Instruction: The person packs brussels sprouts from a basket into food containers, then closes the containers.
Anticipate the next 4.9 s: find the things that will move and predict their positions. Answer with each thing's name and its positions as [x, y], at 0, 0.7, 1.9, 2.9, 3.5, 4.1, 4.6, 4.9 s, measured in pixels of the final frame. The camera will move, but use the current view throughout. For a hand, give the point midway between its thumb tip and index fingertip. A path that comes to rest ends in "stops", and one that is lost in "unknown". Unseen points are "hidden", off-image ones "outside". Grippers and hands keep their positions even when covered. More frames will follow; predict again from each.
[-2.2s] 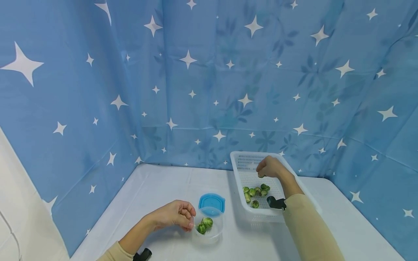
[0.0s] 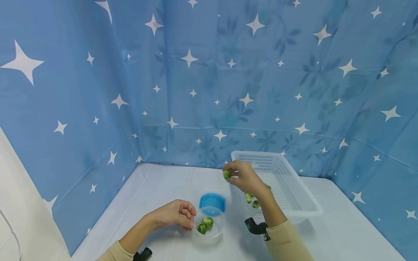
brussels sprout: [227, 175] [218, 184] [209, 201] [207, 227] [206, 230] [205, 232] stops
right hand: [227, 176] [219, 185] [212, 203] [210, 227] [209, 232] [208, 235] stops

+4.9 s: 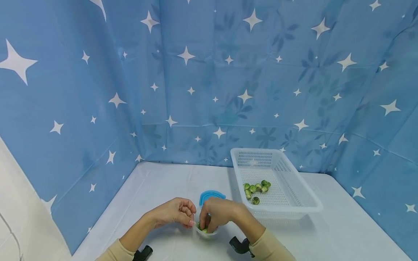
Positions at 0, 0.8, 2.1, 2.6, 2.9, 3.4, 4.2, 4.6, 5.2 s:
right hand: [208, 233] [208, 233] [211, 181] [222, 166] [231, 158] [241, 156] [250, 159] [251, 165] [250, 183]

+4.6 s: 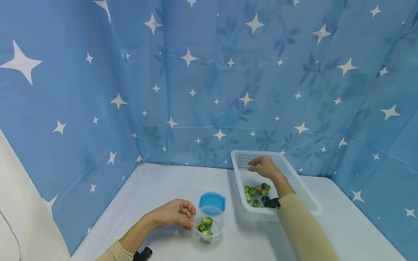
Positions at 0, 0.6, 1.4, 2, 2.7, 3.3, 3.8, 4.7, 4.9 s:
brussels sprout: [248, 196] [248, 196] [248, 196] [248, 196] [249, 199] [249, 200] [248, 194] [246, 178] [245, 177]
right hand: [251, 168] [250, 185] [252, 195] [251, 195] [251, 197] [250, 199] [250, 193] [248, 178] [247, 176]

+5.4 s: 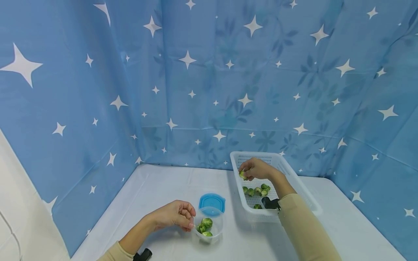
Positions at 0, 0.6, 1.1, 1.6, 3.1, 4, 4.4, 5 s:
brussels sprout: [242, 175] [239, 166] [232, 166] [226, 172] [215, 194] [213, 203] [213, 209] [213, 218]
right hand: [245, 173] [242, 164] [234, 165] [227, 173] [218, 195] [215, 202] [214, 210] [215, 218]

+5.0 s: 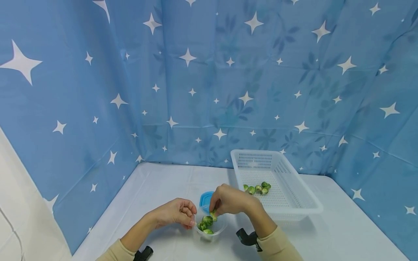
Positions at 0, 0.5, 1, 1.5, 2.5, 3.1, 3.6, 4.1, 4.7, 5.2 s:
brussels sprout: [214, 216] [214, 221] [215, 223] [215, 227] stops
right hand: [216, 216] [215, 221] [217, 224] [218, 230] [216, 229] [212, 202] [228, 180] [239, 171] [248, 172] [254, 185]

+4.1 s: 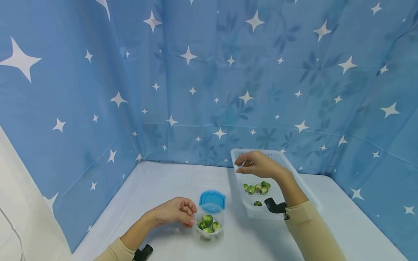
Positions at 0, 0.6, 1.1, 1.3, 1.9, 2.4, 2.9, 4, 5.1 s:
brussels sprout: [258, 204] [258, 204] [258, 204] [258, 204] [258, 204] [257, 204] [256, 201] [252, 191] [244, 177]
right hand: [239, 170] [248, 171] [254, 184] [257, 193] [260, 201] [260, 203] [260, 200] [256, 191] [247, 178]

